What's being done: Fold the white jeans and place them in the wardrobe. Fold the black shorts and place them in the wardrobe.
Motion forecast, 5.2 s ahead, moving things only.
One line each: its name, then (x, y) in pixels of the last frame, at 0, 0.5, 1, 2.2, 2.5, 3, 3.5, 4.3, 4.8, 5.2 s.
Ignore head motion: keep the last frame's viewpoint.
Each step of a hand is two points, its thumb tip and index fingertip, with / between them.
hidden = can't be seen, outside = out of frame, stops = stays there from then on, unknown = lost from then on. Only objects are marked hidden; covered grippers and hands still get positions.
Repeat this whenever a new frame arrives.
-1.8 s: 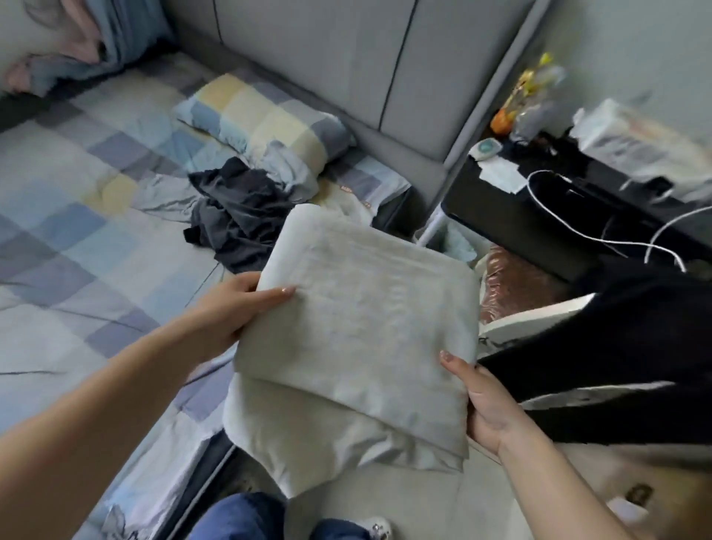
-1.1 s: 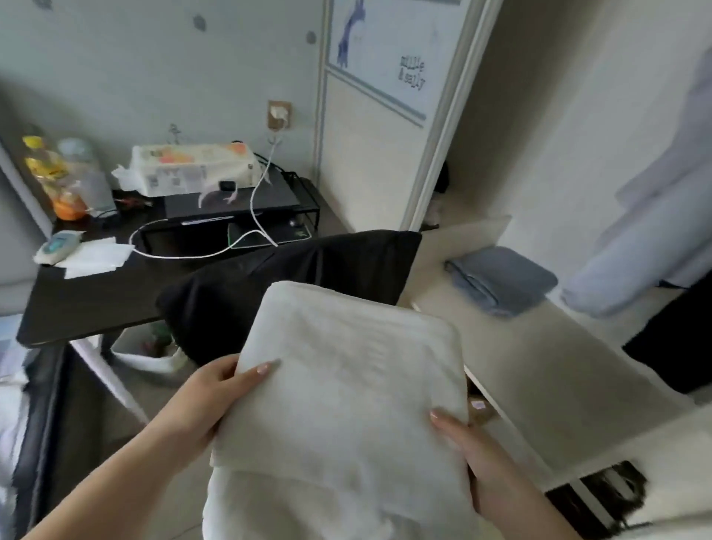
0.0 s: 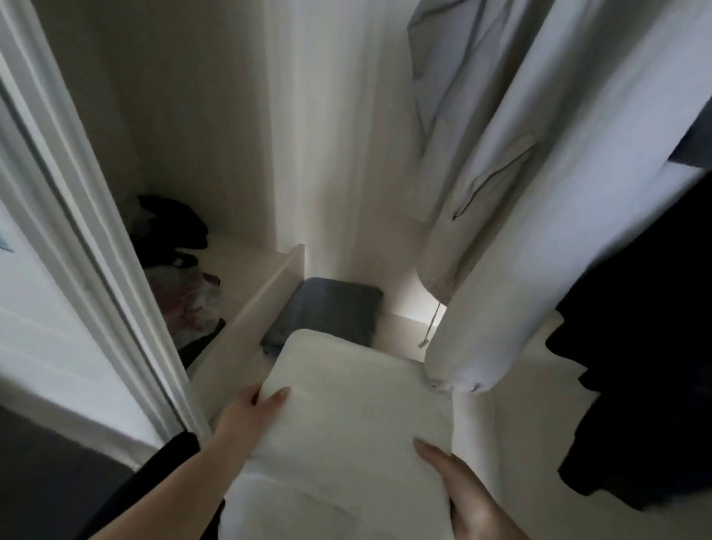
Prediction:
white jeans: (347, 445) (343, 332) (335, 306) (336, 312) (335, 315) (339, 308) (339, 308) hidden hidden hidden
left hand: (286, 385)/(280, 393) (297, 308)/(297, 314) (298, 288)/(289, 275) (323, 314)/(308, 323) (323, 320)/(312, 319) (316, 306)/(313, 305) (199, 334)/(203, 326) unknown
right hand: (411, 448)/(400, 443) (384, 342)/(375, 347) (364, 316)/(361, 316) (338, 332)/(349, 322) (344, 332)/(351, 321) (337, 295)/(333, 295) (234, 297)/(221, 291) unknown

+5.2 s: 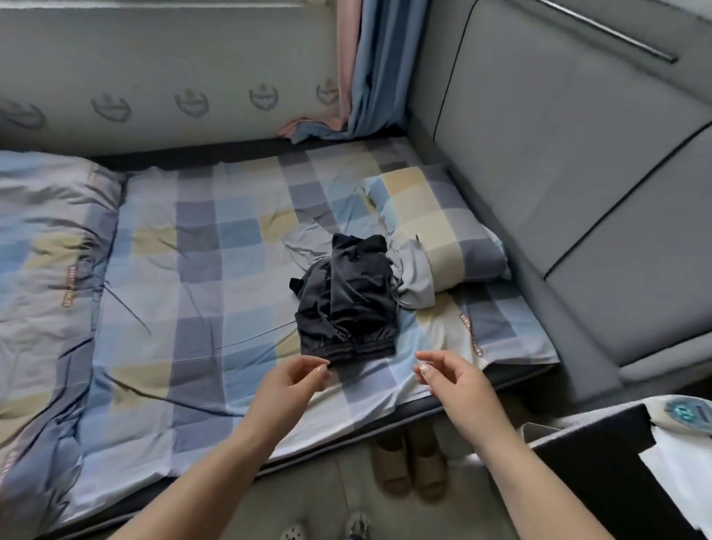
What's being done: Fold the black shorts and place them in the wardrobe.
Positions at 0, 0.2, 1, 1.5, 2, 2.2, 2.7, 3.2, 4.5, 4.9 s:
black cargo shorts: (347, 298) (347, 298) (347, 298) (340, 301) (322, 281) (303, 245) (186, 254) (58, 345) (110, 392) (167, 351)
left hand: (323, 365)/(330, 364) (320, 340)/(326, 339) (316, 375)/(298, 361) (286, 353)/(284, 345) (236, 286)/(241, 271) (188, 228)/(198, 211) outside outside outside (82, 284)/(82, 279)
right hand: (419, 367)/(412, 357) (409, 335)/(411, 319) (380, 360)/(377, 340) (375, 345)/(377, 328) (393, 239)/(374, 228) (381, 167)/(366, 157) (286, 105)/(265, 105) (228, 221)/(212, 209) (232, 288)/(219, 283) (249, 265)/(246, 258)

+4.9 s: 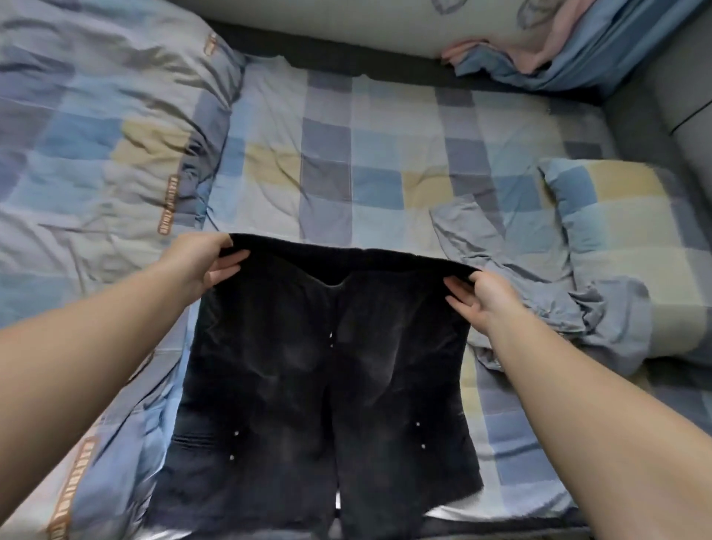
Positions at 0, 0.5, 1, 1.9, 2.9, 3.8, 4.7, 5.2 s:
black cargo shorts: (332, 384) (319, 349) (304, 361) (372, 350) (402, 367) (398, 379) (408, 378) (395, 323)
left hand: (227, 244)/(230, 236) (213, 293)/(199, 285) (211, 385)/(217, 354) (434, 393)/(429, 355) (364, 475)/(358, 481) (352, 500)/(354, 520) (329, 469)/(342, 460) (342, 279)/(348, 279)
right hand: (471, 282)/(462, 266) (352, 278)/(353, 266) (218, 298)/(228, 279) (396, 281)/(399, 256) (473, 433)/(466, 437) (468, 458)/(465, 465) (502, 440)/(496, 433) (470, 286)/(468, 285)

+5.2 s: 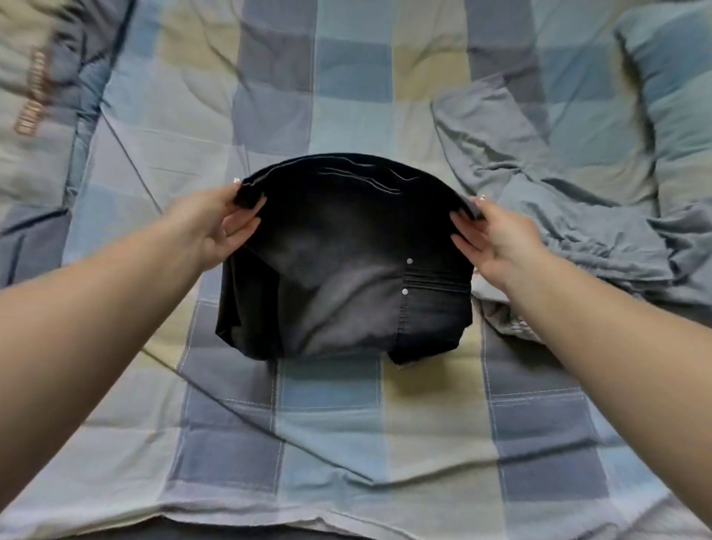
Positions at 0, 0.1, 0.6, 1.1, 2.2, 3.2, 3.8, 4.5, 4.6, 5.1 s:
black cargo shorts: (347, 262) (347, 236) (345, 247) (344, 248) (337, 412) (334, 410) (330, 406) (337, 400) (339, 400) (355, 408)
left hand: (245, 184)/(251, 183) (248, 149)/(254, 148) (262, 318)/(256, 309) (249, 322)/(255, 325) (214, 407)/(212, 406) (341, 391)/(337, 343) (307, 380)/(281, 333) (258, 433)/(225, 388) (272, 419)/(246, 377) (288, 399)/(280, 381)
right hand: (474, 199)/(469, 197) (471, 170)/(464, 167) (429, 323)/(437, 314) (441, 303)/(439, 310) (426, 384)/(438, 374) (348, 389)/(349, 340) (356, 419)/(366, 360) (426, 409)/(449, 375) (422, 397)/(427, 378) (417, 401)/(413, 378)

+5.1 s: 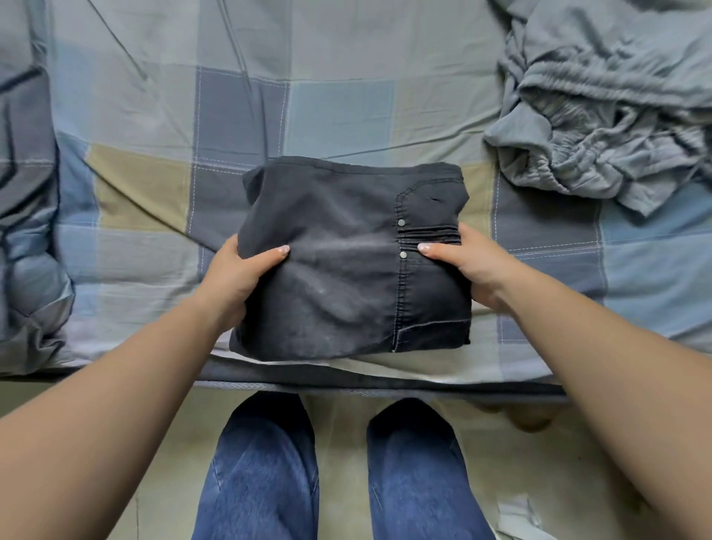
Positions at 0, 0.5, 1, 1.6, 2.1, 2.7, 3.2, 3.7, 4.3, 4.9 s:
black cargo shorts: (354, 258) (518, 399) hidden hidden hidden hidden hidden outside outside outside
left hand: (287, 249)/(278, 234) (244, 274)/(249, 180) unknown
right hand: (416, 249)/(414, 228) outside unknown

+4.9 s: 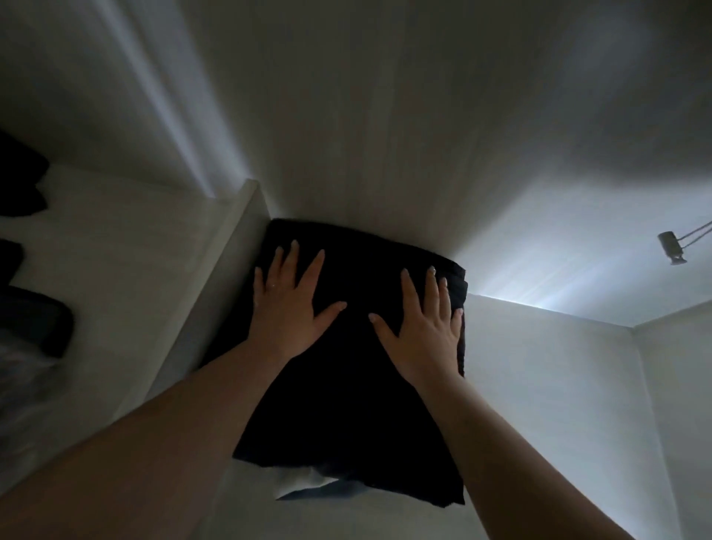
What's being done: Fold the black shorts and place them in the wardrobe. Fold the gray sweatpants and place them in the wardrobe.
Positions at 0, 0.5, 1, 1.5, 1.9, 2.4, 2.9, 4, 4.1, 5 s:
black cargo shorts: (354, 356) (346, 354) (342, 337) (381, 347) (381, 347) (381, 347) hidden hidden hidden hidden
left hand: (342, 302)/(319, 250) (331, 315)/(308, 270) (326, 387)/(305, 350) (283, 499)/(269, 453) unknown
right hand: (373, 311)/(407, 267) (368, 332)/(396, 280) (346, 400)/(375, 347) (345, 455)/(339, 413) unknown

